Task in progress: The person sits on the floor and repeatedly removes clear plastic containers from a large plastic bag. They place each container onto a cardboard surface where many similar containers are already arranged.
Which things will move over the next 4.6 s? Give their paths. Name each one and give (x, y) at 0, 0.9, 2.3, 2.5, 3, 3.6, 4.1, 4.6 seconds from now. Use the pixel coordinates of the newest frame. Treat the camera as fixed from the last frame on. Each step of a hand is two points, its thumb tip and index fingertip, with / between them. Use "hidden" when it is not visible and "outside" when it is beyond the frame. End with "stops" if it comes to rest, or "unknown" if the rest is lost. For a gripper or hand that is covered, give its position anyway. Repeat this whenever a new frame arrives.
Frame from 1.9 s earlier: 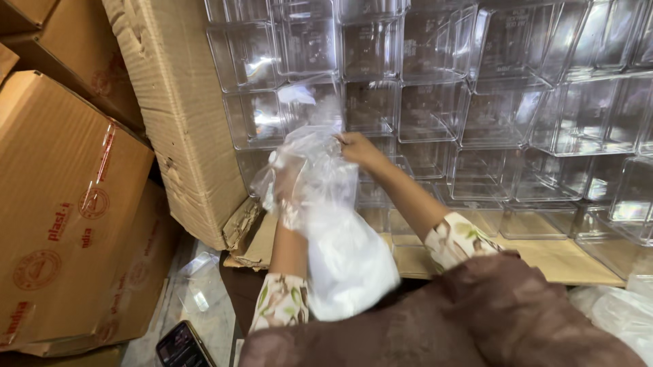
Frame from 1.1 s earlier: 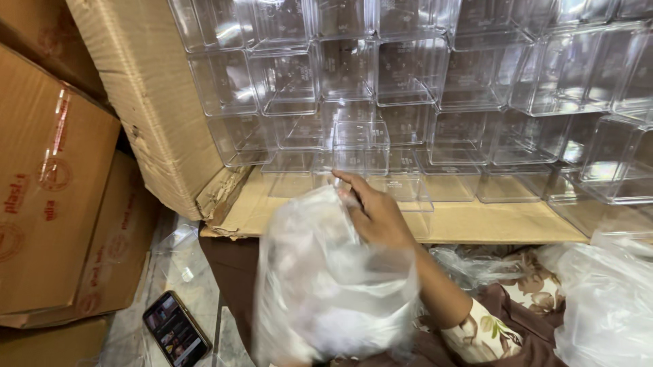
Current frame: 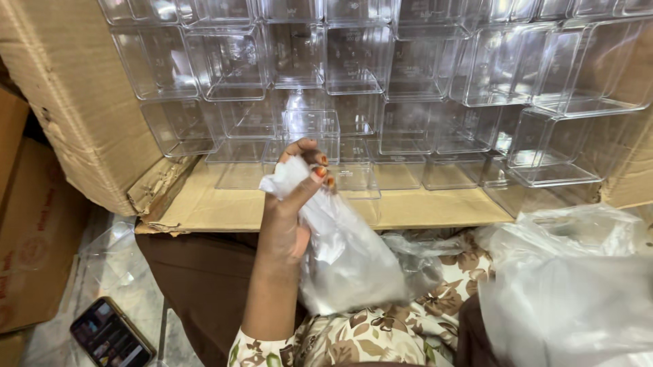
bundle of plastic bags: (342, 250) (356, 251) (317, 283) (340, 306) (314, 313) (320, 272) (328, 262) (317, 245)
thin clear plastic bag: (566, 306) (531, 291) (531, 291) (531, 291) hidden hidden hidden hidden
thin clear plastic bag: hidden hidden (358, 236) (337, 249) (314, 221) (331, 186) (327, 192) (344, 205)
clear plastic container: (310, 135) (310, 135) (310, 135) (310, 135) (310, 135) (310, 135) (342, 141) (333, 165)
left hand: (324, 177)/(314, 146) (352, 192)/(348, 160) (251, 243)/(241, 217) (321, 217)/(321, 207) (251, 221)/(271, 207) (304, 182)/(304, 175) (295, 179)/(301, 169) (300, 183)/(301, 176)
right hand: (580, 254)/(568, 239) (591, 236)/(644, 215) (385, 181)/(374, 185) (357, 198)/(347, 195) (398, 170)/(391, 201) (328, 123)/(318, 112) (363, 141)/(347, 136) (342, 146)/(335, 157)

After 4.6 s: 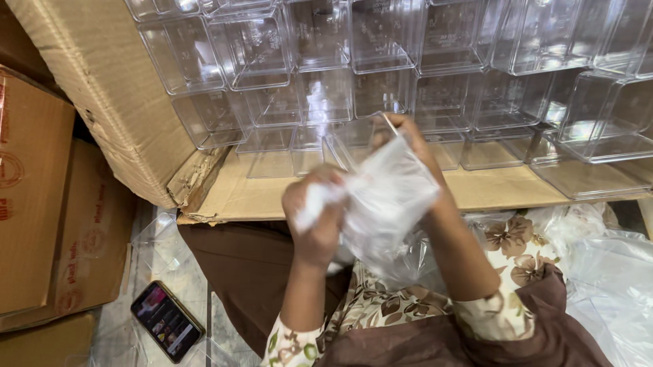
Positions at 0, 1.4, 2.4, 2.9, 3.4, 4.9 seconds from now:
bundle of plastic bags: (362, 240) (387, 249) (395, 251) (395, 267) (387, 258) (357, 317)
thin clear plastic bag: (393, 199) outside outside outside outside hidden
left hand: (341, 175)/(341, 167) (344, 162)/(340, 132) (380, 200)/(413, 159) (434, 205)/(417, 196) (394, 205)/(376, 193) (308, 224)/(326, 214)
right hand: (382, 132)/(374, 144) (535, 294)/(559, 261) (428, 205)/(435, 169) (430, 195)/(420, 168) (423, 244)/(437, 147) (426, 186)/(405, 199)

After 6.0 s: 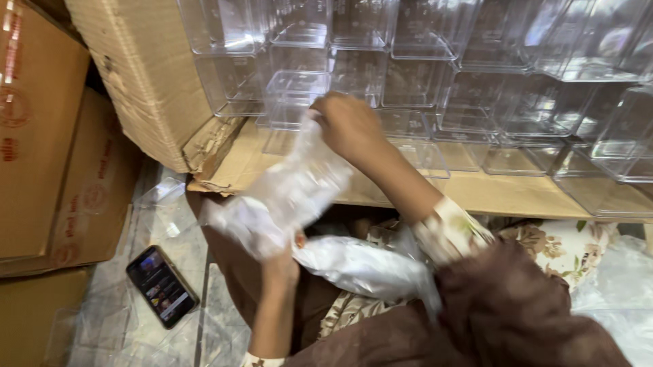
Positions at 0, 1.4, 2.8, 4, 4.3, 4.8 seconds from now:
bundle of plastic bags: (362, 267) (353, 252) (444, 242) (454, 254) (419, 319) (378, 284)
thin clear plastic bag: (286, 194) (413, 257) (624, 314) outside outside hidden
thin clear plastic bag: hidden hidden hidden (473, 245) (450, 274) (398, 202)
clear plastic container: (298, 99) (354, 147) (637, 299) outside outside hidden
left hand: (294, 217)/(290, 208) (314, 176)/(317, 172) (434, 182)/(423, 140) (453, 240)/(444, 220) (390, 227)/(397, 201) (289, 191)/(304, 192)
right hand: (321, 119)/(309, 113) (376, 142)/(363, 125) (624, 272)/(626, 246) (483, 218)/(476, 208) (492, 213)/(474, 206) (424, 168)/(414, 163)

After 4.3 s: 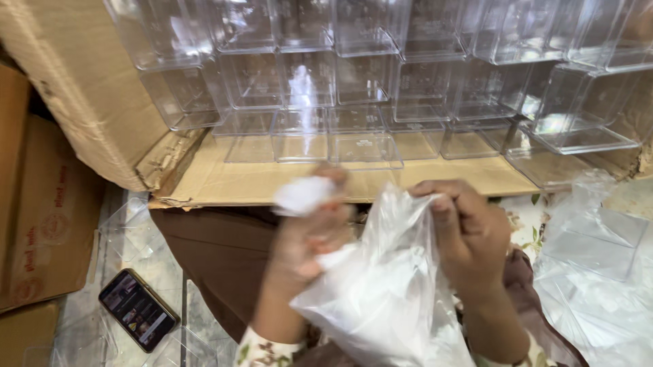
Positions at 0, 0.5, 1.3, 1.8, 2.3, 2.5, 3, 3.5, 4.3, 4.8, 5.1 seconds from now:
bundle of plastic bags: (367, 301) (344, 275) (335, 265) (327, 256) (327, 248) (319, 247) (316, 245) (274, 249) (289, 290) (301, 292) (268, 284)
thin clear plastic bag: (398, 255) (325, 196) (256, 208) (263, 179) (268, 169) (262, 162) (245, 164) (232, 162) (228, 214) (239, 260) (284, 261)
clear plastic container: (248, 138) (248, 138) (248, 138) (248, 138) (248, 138) hidden hidden hidden (253, 151) (253, 170) (271, 197)
clear plastic container: hidden hidden (253, 80) (253, 80) (253, 80) (259, 73) (253, 61) (255, 59) (251, 87) stops
left hand: (333, 216)/(339, 191) (247, 195)/(263, 194) (264, 220)/(264, 216) (265, 203)/(268, 206) (261, 202)/(261, 200) (260, 200)/(253, 200) (250, 203)/(241, 199) (223, 178)/(193, 160) (252, 216)/(249, 203) (245, 212)/(234, 188) (230, 194)/(241, 188)
right hand: (434, 192)/(420, 188) (370, 157)/(362, 153) (274, 176)/(253, 157) (258, 131)/(259, 129) (253, 119)/(255, 112) (253, 117)/(255, 109) (251, 107)/(249, 95) (242, 113)/(247, 101) (237, 150)/(220, 137) (301, 168)/(285, 160) (288, 166)/(269, 165)

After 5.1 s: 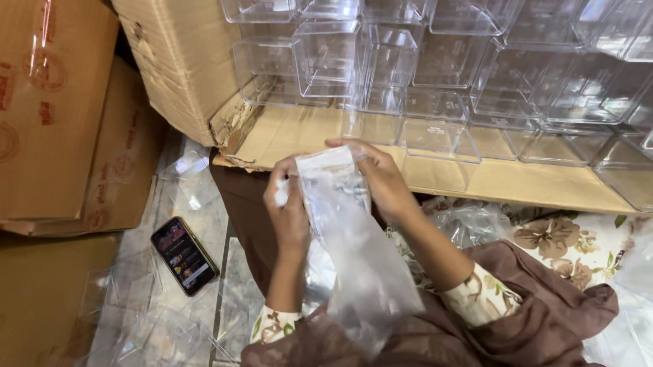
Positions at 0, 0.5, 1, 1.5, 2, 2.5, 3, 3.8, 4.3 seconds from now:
bundle of plastic bags: (319, 265) (332, 262) (408, 228) (477, 199) (437, 240) (433, 249) (423, 261) (413, 255) (424, 258)
thin clear plastic bag: (357, 250) (411, 257) outside outside stops
thin clear plastic bag: hidden hidden hidden hidden (461, 249) (453, 263) (444, 284) (432, 253) (440, 255)
clear plastic container: (332, 178) (405, 188) hidden hidden hidden hidden hidden hidden hidden
left hand: (296, 170)/(305, 164) (350, 159)/(355, 137) (449, 160)/(429, 109) (489, 165)/(488, 95) (462, 180)/(450, 161) (456, 193)/(446, 158) (471, 198)/(467, 170) (414, 193)/(414, 179) (404, 186)/(403, 170)
right hand: (356, 149)/(335, 145) (451, 169)/(422, 165) (550, 306)/(537, 290) (577, 215)/(637, 167) (498, 180)/(492, 128) (486, 169)/(481, 148) (490, 156)/(490, 132) (456, 162)/(455, 149) (463, 171)/(450, 144)

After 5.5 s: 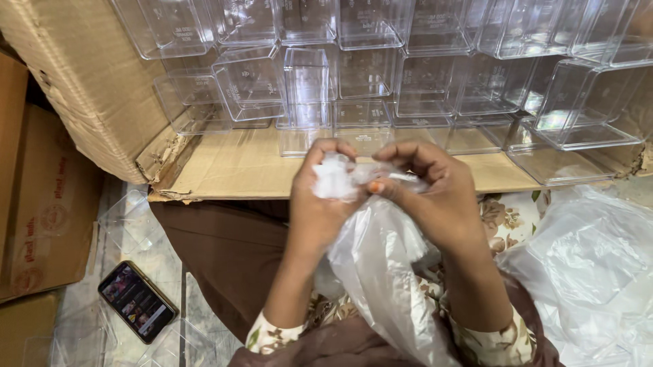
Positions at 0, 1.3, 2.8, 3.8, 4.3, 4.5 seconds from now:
bundle of plastic bags: (362, 255) (363, 255) (343, 297) (268, 216) (309, 232) (301, 235)
thin clear plastic bag: (388, 270) (529, 202) (383, 237) (408, 186) (443, 203) (421, 248)
clear plastic container: (359, 148) (359, 148) (359, 148) (367, 147) (396, 184) (429, 207)
left hand: (375, 187)/(352, 160) (311, 188)/(315, 190) (279, 227)/(290, 219) (327, 149)/(326, 129) (343, 162)/(344, 147) (380, 148)/(384, 154)
right hand: (374, 186)/(379, 155) (440, 168)/(412, 152) (412, 141)/(403, 146) (370, 119)/(358, 110) (413, 149)/(394, 144) (451, 174)/(430, 172)

